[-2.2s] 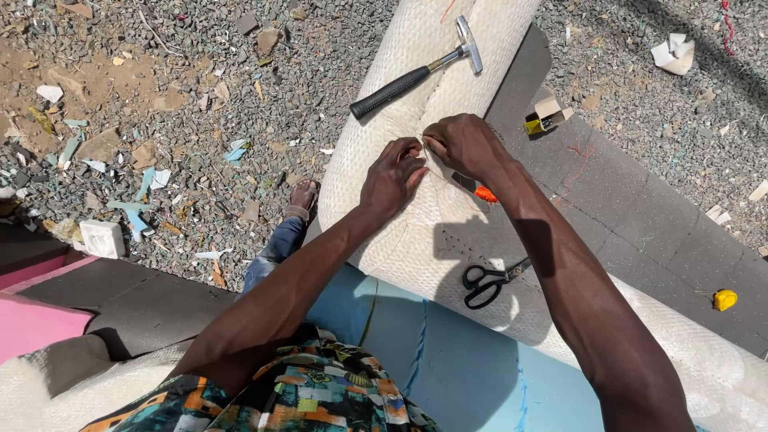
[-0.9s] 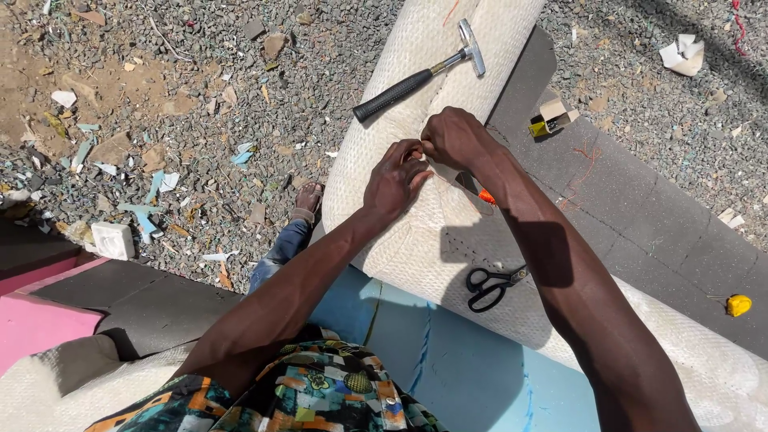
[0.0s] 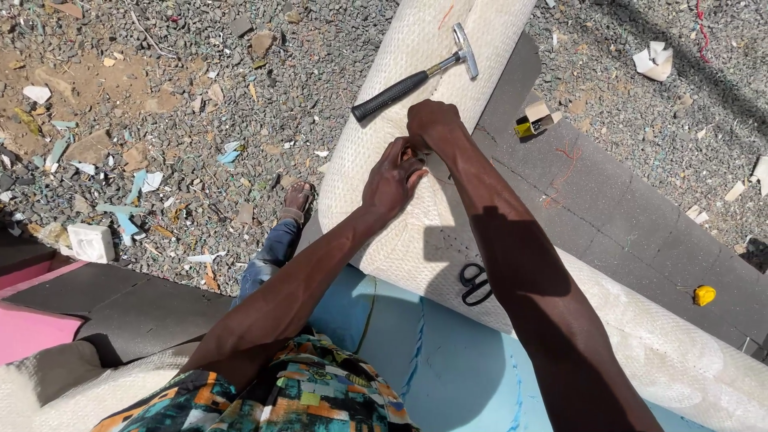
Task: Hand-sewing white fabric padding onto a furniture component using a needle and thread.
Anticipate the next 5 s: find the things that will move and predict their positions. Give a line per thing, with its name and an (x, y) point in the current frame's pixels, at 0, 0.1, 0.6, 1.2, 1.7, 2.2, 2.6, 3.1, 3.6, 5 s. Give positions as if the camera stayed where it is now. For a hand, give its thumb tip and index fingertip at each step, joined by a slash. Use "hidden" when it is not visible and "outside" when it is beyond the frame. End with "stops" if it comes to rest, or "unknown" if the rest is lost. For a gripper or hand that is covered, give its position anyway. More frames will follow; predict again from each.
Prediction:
curved needle with orange thread: (427, 165) (427, 167) (430, 176) (361, 262) (304, 365) (343, 362) (301, 349) (355, 410) (380, 383) (433, 144)
left hand: (428, 169)/(421, 169) (428, 172)/(420, 171) (424, 179)/(420, 177) (366, 268)/(366, 251) (317, 366)/(314, 357) (345, 363)/(346, 353) (311, 353)/(314, 344) (364, 413)/(367, 402) (390, 385)/(391, 378) (432, 205)/(424, 199)
right hand: (419, 143)/(424, 136) (420, 147)/(425, 138) (441, 177)/(474, 147) (444, 354)/(447, 339) (422, 412)/(417, 396) outside outside/(397, 423) (442, 431)/(434, 417) (488, 409)/(478, 397) (441, 140)/(439, 151)

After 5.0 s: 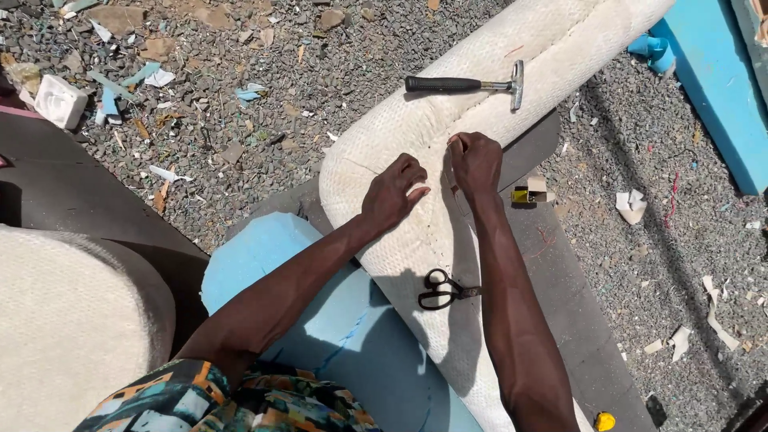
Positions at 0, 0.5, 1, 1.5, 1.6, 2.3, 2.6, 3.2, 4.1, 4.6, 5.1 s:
curved needle with orange thread: (450, 143) (443, 163) (427, 215) (446, 295) (481, 327) (580, 399) (571, 398) (540, 251) (451, 155) (447, 154) (444, 157)
left hand: (428, 189)/(424, 180) (437, 188)/(435, 185) (440, 220)/(430, 221) (437, 261)/(437, 284) (465, 274)/(456, 276) (463, 294)/(424, 280) (464, 293)/(425, 283) (436, 211)/(436, 189) (434, 204)/(434, 194) (434, 207)/(431, 199) (434, 206)/(429, 203)
right hand: (458, 142)/(452, 152) (449, 149)/(454, 150) (436, 217)/(430, 198) (453, 315)/(439, 303) (504, 340)/(483, 327) (598, 429)/(563, 407) (587, 427)/(555, 408) (551, 261)/(540, 250) (467, 155)/(461, 155) (461, 145)/(451, 149) (454, 150)/(446, 152)

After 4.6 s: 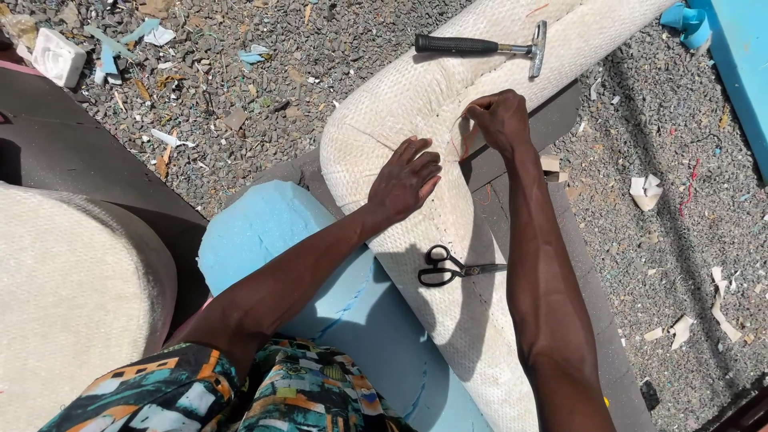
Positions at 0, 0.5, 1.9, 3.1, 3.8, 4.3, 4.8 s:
curved needle with orange thread: (460, 121) (456, 125) (440, 159) (576, 326) (535, 346) (520, 345) (590, 351)
left hand: (443, 178)/(439, 170) (443, 177)/(437, 174) (431, 158)/(432, 166) (444, 156)/(447, 160) (447, 150)/(456, 142) (460, 173)/(460, 167) (458, 190)/(456, 190)
right hand: (474, 112)/(464, 116) (467, 117)/(458, 119) (460, 175)/(462, 154) (603, 351)/(575, 341) (543, 366)/(528, 357) (526, 367)/(512, 354) (583, 367)/(583, 352)

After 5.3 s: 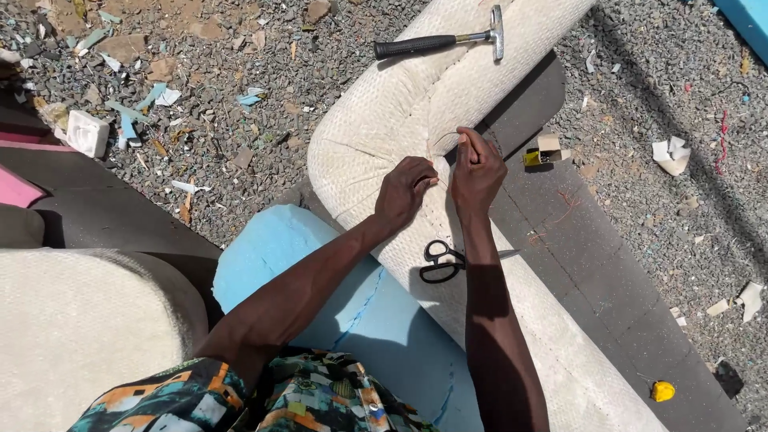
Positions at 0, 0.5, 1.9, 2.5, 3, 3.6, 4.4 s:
curved needle with orange thread: (445, 136) (434, 129) (428, 123) (432, 120) (431, 123) (430, 128) (429, 133)
left hand: (439, 178)/(434, 181) (437, 175)/(434, 180) (434, 175)/(435, 179) (430, 176)/(432, 182) (431, 177)/(436, 195) (401, 178)/(405, 176) (432, 169)/(434, 166)
right hand: (466, 136)/(459, 128) (450, 125)/(446, 121) (438, 117)/(442, 119) (448, 117)/(443, 125) (435, 131)/(437, 124) (443, 134)/(439, 136) (435, 134)/(439, 151)

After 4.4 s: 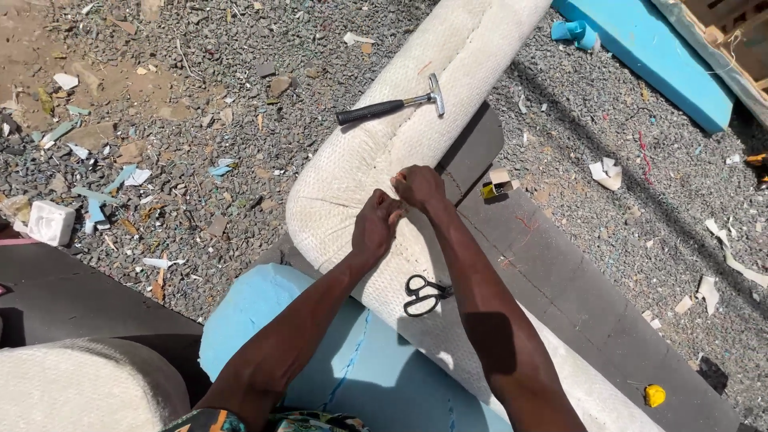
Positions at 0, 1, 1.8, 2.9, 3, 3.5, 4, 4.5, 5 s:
curved needle with orange thread: (394, 182) (452, 346) outside outside (580, 422) (396, 181) (391, 181) stops
left hand: (401, 212)/(402, 209) (432, 310)/(432, 306) (420, 370)/(381, 358) (452, 317)/(428, 305) (451, 293)/(417, 290) (439, 252)/(420, 262) stops
right hand: (399, 182)/(405, 196) (464, 369)/(444, 365) outside outside outside/(572, 424) (406, 180)/(396, 177) (400, 170)/(397, 175) stops

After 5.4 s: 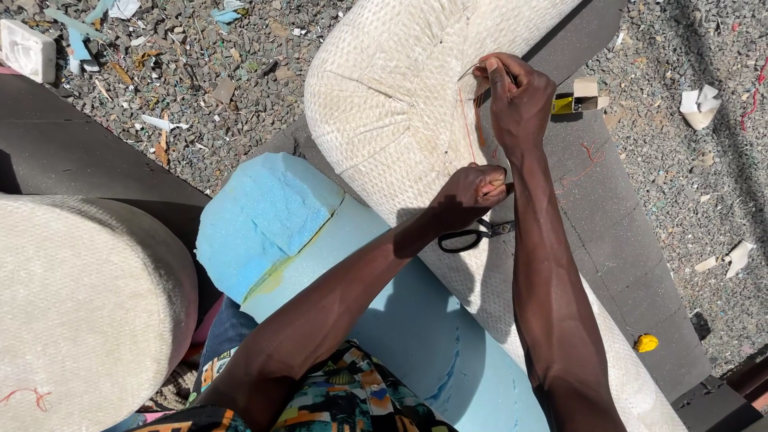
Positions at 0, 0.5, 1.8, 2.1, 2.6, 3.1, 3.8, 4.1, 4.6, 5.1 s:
curved needle with orange thread: (467, 72) (465, 71) (457, 97) (466, 66) (460, 81) (429, 144) (559, 269) (619, 313) (586, 347) (553, 348)
left hand: (505, 189)/(482, 191) (515, 187)/(480, 189) (511, 192)/(480, 195) (496, 223)/(506, 201) (456, 118)/(453, 113) (427, 134)/(431, 150) (446, 95)/(457, 96) (466, 94)/(451, 85) (467, 111)/(480, 102) (460, 95)/(473, 89)
right hand: (490, 56)/(477, 67) (478, 55)/(469, 68) (456, 83)/(458, 92) (471, 56)/(480, 74) (471, 72)/(472, 73) (434, 177)/(439, 153) (569, 295)/(548, 291) (643, 354)/(611, 339) (601, 375)/(574, 365) (563, 372)/(543, 361)

